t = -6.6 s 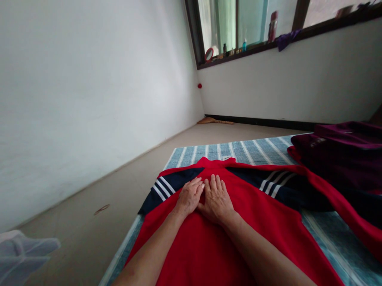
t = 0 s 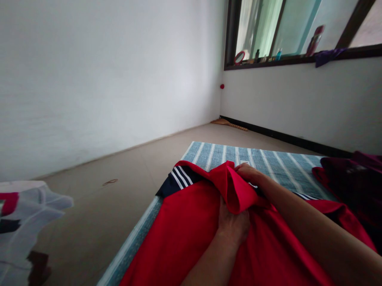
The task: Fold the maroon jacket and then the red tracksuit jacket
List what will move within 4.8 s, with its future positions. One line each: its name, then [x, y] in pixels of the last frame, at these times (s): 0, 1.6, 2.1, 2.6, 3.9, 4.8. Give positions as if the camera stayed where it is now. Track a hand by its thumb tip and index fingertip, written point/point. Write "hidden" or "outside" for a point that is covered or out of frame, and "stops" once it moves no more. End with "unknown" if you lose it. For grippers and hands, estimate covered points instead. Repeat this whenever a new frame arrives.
red tracksuit jacket with navy striped sleeves: [218, 242] [224, 234] [223, 234] [228, 232] [235, 256] [241, 285]
left hand: [243, 197]/[248, 183] [246, 204]/[242, 191] [246, 204]/[241, 190] [254, 208]/[240, 190] [256, 204]/[244, 187] [258, 202]/[245, 185]
right hand: [235, 177]/[234, 178] [251, 165]/[252, 163] [251, 170]/[252, 160] [291, 192]/[294, 193] [298, 226]/[292, 208] outside

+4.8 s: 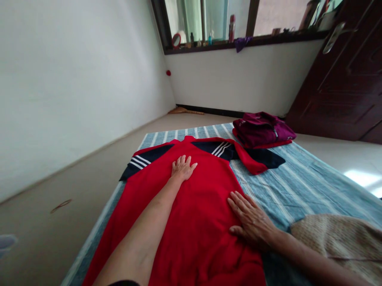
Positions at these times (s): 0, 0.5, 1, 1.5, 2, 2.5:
left hand: [196, 163]/[189, 157] [195, 163]/[189, 157] [192, 180]/[186, 171] [198, 200]/[190, 187] stops
right hand: [230, 233]/[226, 203] [248, 249]/[242, 226] [249, 214]/[246, 206] [256, 222]/[250, 209] [255, 219]/[248, 204] [251, 215]/[245, 209]

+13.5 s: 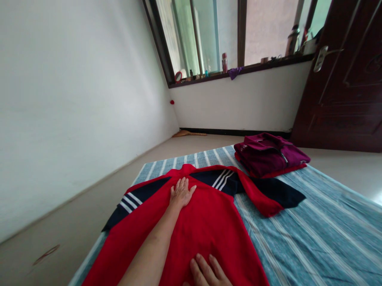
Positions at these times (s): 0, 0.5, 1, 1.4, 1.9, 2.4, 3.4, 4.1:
left hand: [195, 185]/[187, 179] [195, 185]/[187, 179] [193, 183]/[187, 178] [191, 185]/[188, 179] [198, 226]/[196, 211] outside outside outside

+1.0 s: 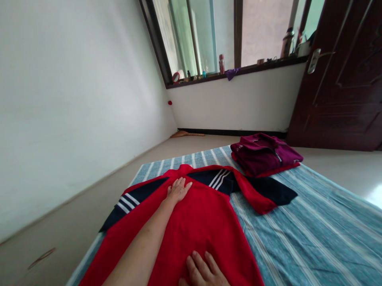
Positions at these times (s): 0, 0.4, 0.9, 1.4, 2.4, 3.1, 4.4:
left hand: [190, 183]/[185, 179] [188, 186]/[185, 179] [194, 225]/[193, 210] outside/[182, 284] outside outside outside

